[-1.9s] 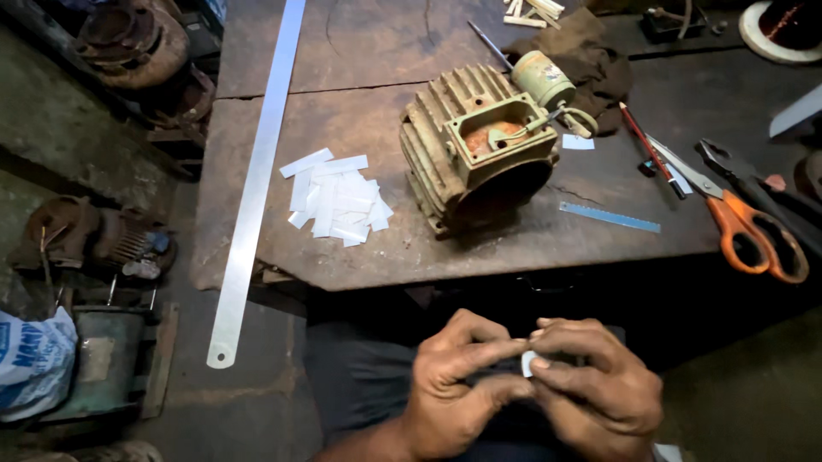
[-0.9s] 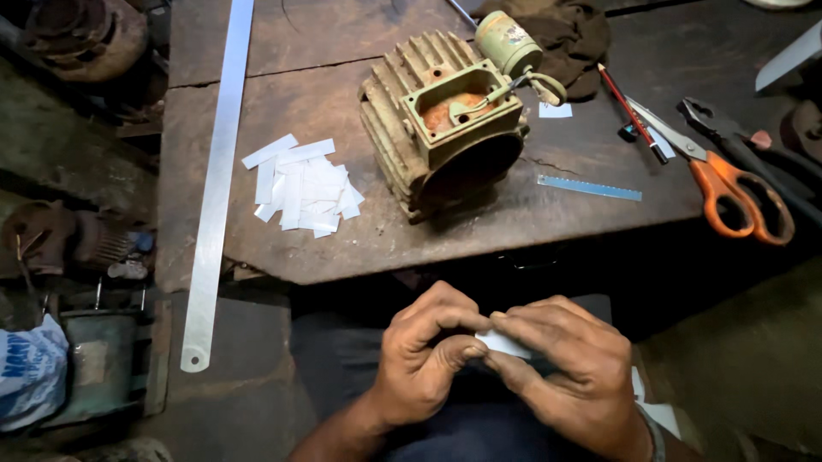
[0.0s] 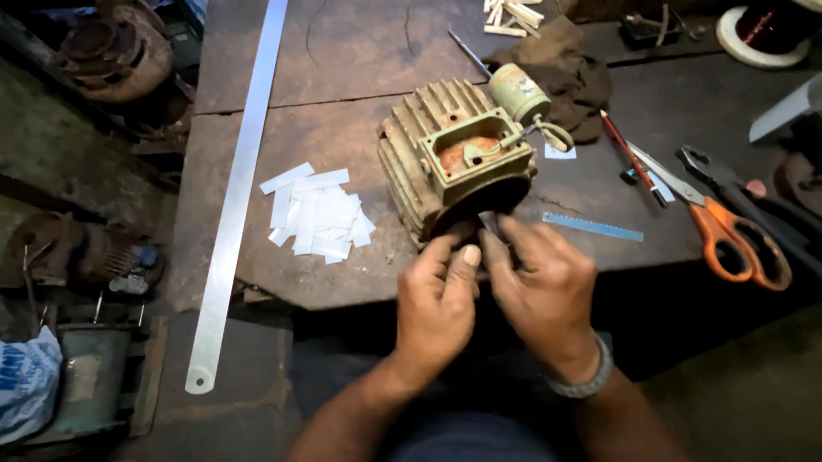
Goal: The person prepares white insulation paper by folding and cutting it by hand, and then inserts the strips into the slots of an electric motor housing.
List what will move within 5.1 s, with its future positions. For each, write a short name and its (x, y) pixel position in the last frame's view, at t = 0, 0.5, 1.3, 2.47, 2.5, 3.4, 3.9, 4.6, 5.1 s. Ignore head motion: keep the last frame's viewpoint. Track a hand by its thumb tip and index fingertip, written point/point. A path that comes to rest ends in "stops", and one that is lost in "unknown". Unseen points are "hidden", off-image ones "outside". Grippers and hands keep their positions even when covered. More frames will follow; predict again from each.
left hand: (473, 248)/(476, 241) (476, 227)/(471, 246) (465, 233)/(456, 255) (393, 222)/(382, 202) stops
right hand: (489, 241)/(496, 220) (480, 231)/(494, 231) (479, 242)/(498, 237) (460, 226)/(475, 216) (459, 228)/(475, 219) (473, 216)/(496, 225) (477, 216)/(500, 225) (477, 215)/(497, 222) (478, 221)/(505, 236)

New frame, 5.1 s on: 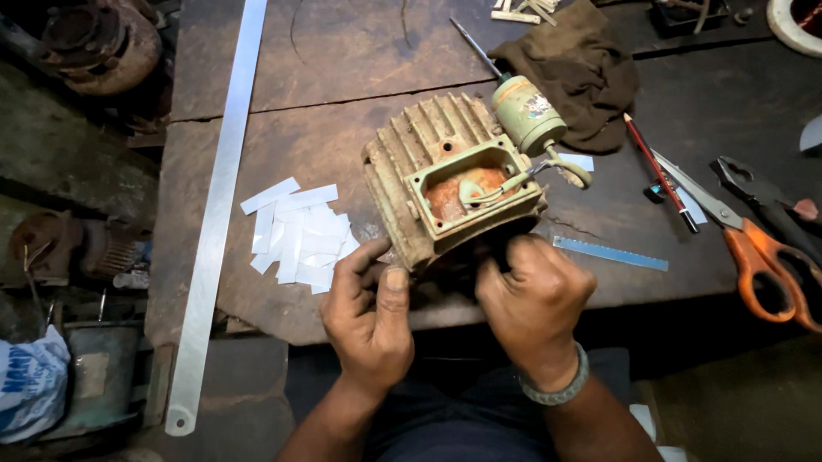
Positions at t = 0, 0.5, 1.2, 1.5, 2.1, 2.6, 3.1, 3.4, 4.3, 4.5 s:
left hand: (396, 271)/(383, 243) (447, 278)/(363, 210) (437, 282)/(373, 216) (308, 328)/(287, 267) (421, 149)/(429, 152) (411, 163)/(423, 152) (417, 165)/(425, 152) (417, 154)/(422, 142) (330, 315)/(334, 302) (391, 413)/(382, 409)
right hand: (490, 260)/(520, 281) (487, 256)/(516, 277) (490, 256)/(517, 273) (505, 248)/(520, 253) (517, 248)/(545, 195) (515, 245)/(544, 193) (513, 245)/(542, 194) (515, 243)/(542, 194) (523, 241)/(552, 198) (521, 239)/(548, 194)

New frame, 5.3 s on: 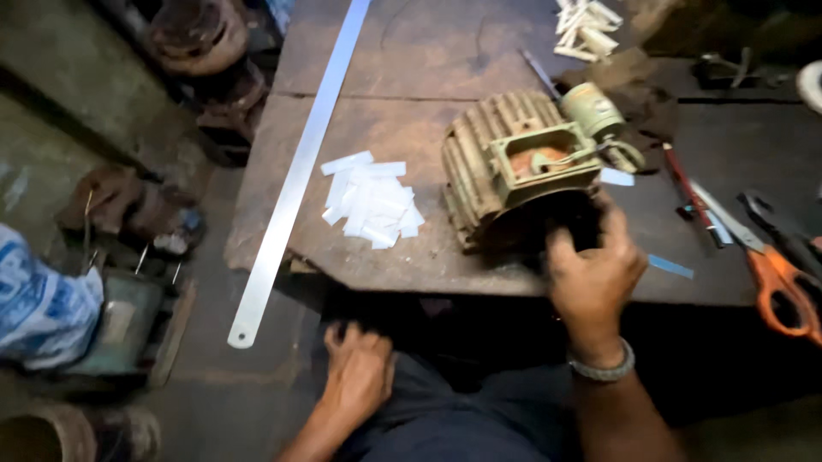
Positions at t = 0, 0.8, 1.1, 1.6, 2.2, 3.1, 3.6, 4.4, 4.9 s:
white insulation paper strip: hidden hidden hidden (384, 243) (366, 244) (374, 258) (459, 417) (483, 460) (480, 447)
left hand: (390, 355)/(385, 351) (400, 348)/(391, 349) (401, 347)/(391, 340) (410, 347)/(393, 334) (409, 347)/(394, 337) (418, 340)/(405, 308) (450, 375)/(463, 393) outside/(481, 461) (477, 460)/(474, 454)
right hand: (560, 226)/(589, 190) (497, 276)/(500, 264) (386, 271)/(380, 243) (391, 250)/(394, 218) (391, 251)/(387, 232) (409, 262)/(406, 251) (496, 429)/(484, 408) (502, 448)/(498, 427) outside/(492, 440)

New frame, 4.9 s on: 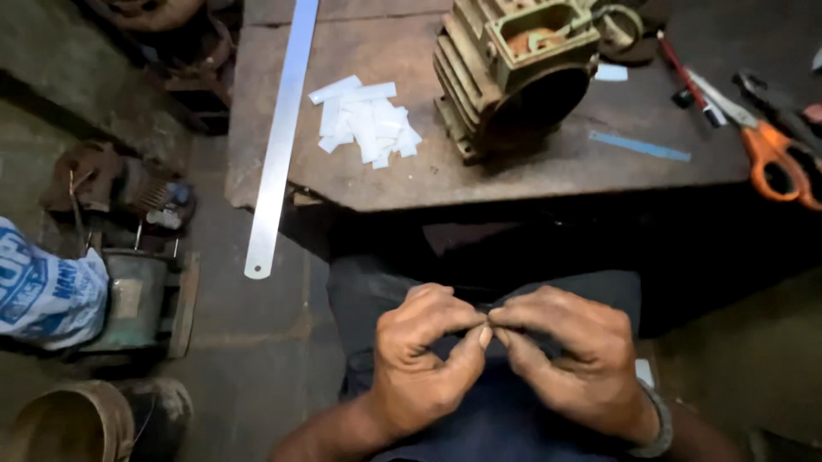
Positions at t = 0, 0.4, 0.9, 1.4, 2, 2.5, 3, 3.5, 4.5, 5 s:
white insulation paper strip: (488, 321) (493, 329) (482, 340) (488, 358) (486, 342) (483, 355) (482, 372) (483, 348) (493, 339) (492, 338)
left hand: (486, 332)/(483, 326) (489, 339)/(486, 331) (474, 347)/(472, 345) (479, 353)/(476, 350) (480, 344)/(471, 349) (476, 348)/(473, 352) (477, 361)/(479, 359) (473, 347)/(470, 352) (483, 332)/(475, 339) (484, 330)/(476, 340)
right hand: (503, 335)/(499, 312) (504, 338)/(506, 318) (490, 364)/(493, 334) (516, 384)/(491, 346) (493, 352)/(500, 336) (498, 375)/(486, 348) (502, 368)/(504, 342) (493, 372)/(489, 344) (503, 340)/(505, 333) (503, 343)/(504, 334)

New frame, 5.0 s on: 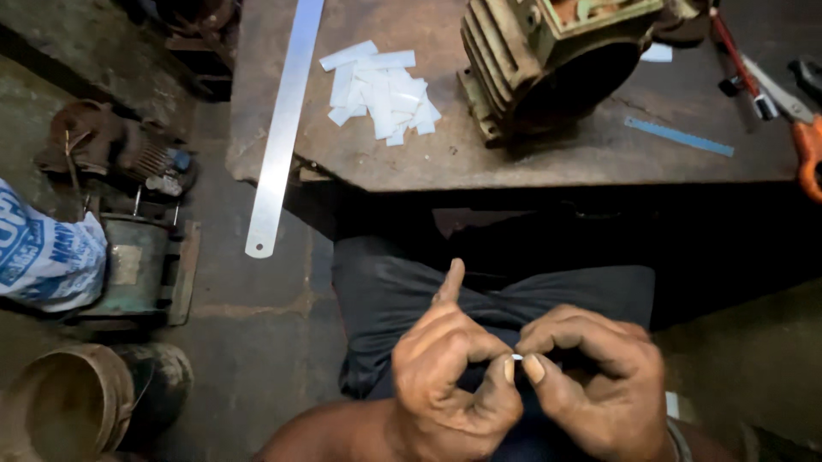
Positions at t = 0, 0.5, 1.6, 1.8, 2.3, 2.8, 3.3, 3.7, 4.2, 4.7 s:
white insulation paper strip: (518, 358) (519, 362) (528, 329) (546, 297) (550, 319) (539, 317) (540, 335) (537, 335) (536, 341) (528, 352)
left hand: (511, 353)/(501, 362) (521, 356)/(510, 365) (516, 317)/(511, 315) (508, 293)/(505, 275) (540, 331)/(536, 321) (533, 328)/(529, 325) (531, 347)/(528, 340) (527, 346)/(526, 342) (528, 350)/(521, 350) (520, 353)/(515, 356)
right hand: (528, 363)/(528, 350) (518, 364)/(526, 354) (528, 356)/(515, 329) (561, 317)/(554, 307) (568, 320)/(561, 286) (557, 333)/(557, 303) (551, 348)/(557, 325) (543, 349)/(554, 327) (530, 355)/(551, 333) (521, 364)/(542, 343)

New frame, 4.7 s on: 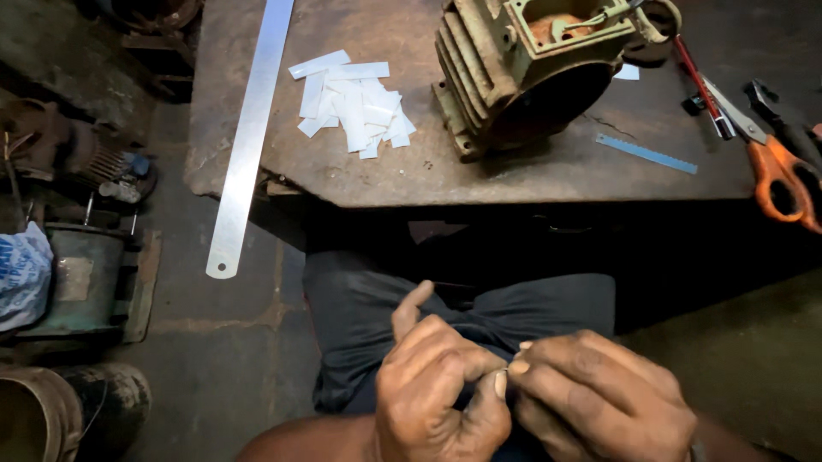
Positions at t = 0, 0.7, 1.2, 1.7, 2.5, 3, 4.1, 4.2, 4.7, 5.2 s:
white insulation paper strip: (506, 371) (498, 407) (498, 384) (500, 388) (510, 371) (541, 268) (552, 173) (551, 173) (548, 166) (549, 166)
blue hacksaw blade piece: (647, 154) (647, 154) (647, 154) (647, 154) (647, 154) (647, 154) (621, 165) (621, 169) (573, 169) (557, 152)
left hand: (499, 372)/(494, 376) (507, 394)/(502, 385) (491, 386)/(479, 392) (497, 392)/(485, 399) (503, 365)/(494, 369) (535, 272)/(528, 271) (561, 214)/(549, 173) (559, 214)/(548, 173) (557, 201)/(547, 167) (552, 209)/(559, 165)
right hand: (500, 384)/(519, 362) (536, 401)/(512, 380) (504, 417)/(511, 386) (504, 392)/(510, 380) (518, 361)/(518, 365) (647, 222)/(648, 208) (634, 168)/(626, 143) (637, 174)/(627, 145) (585, 174)/(584, 149) (588, 158)/(580, 131)

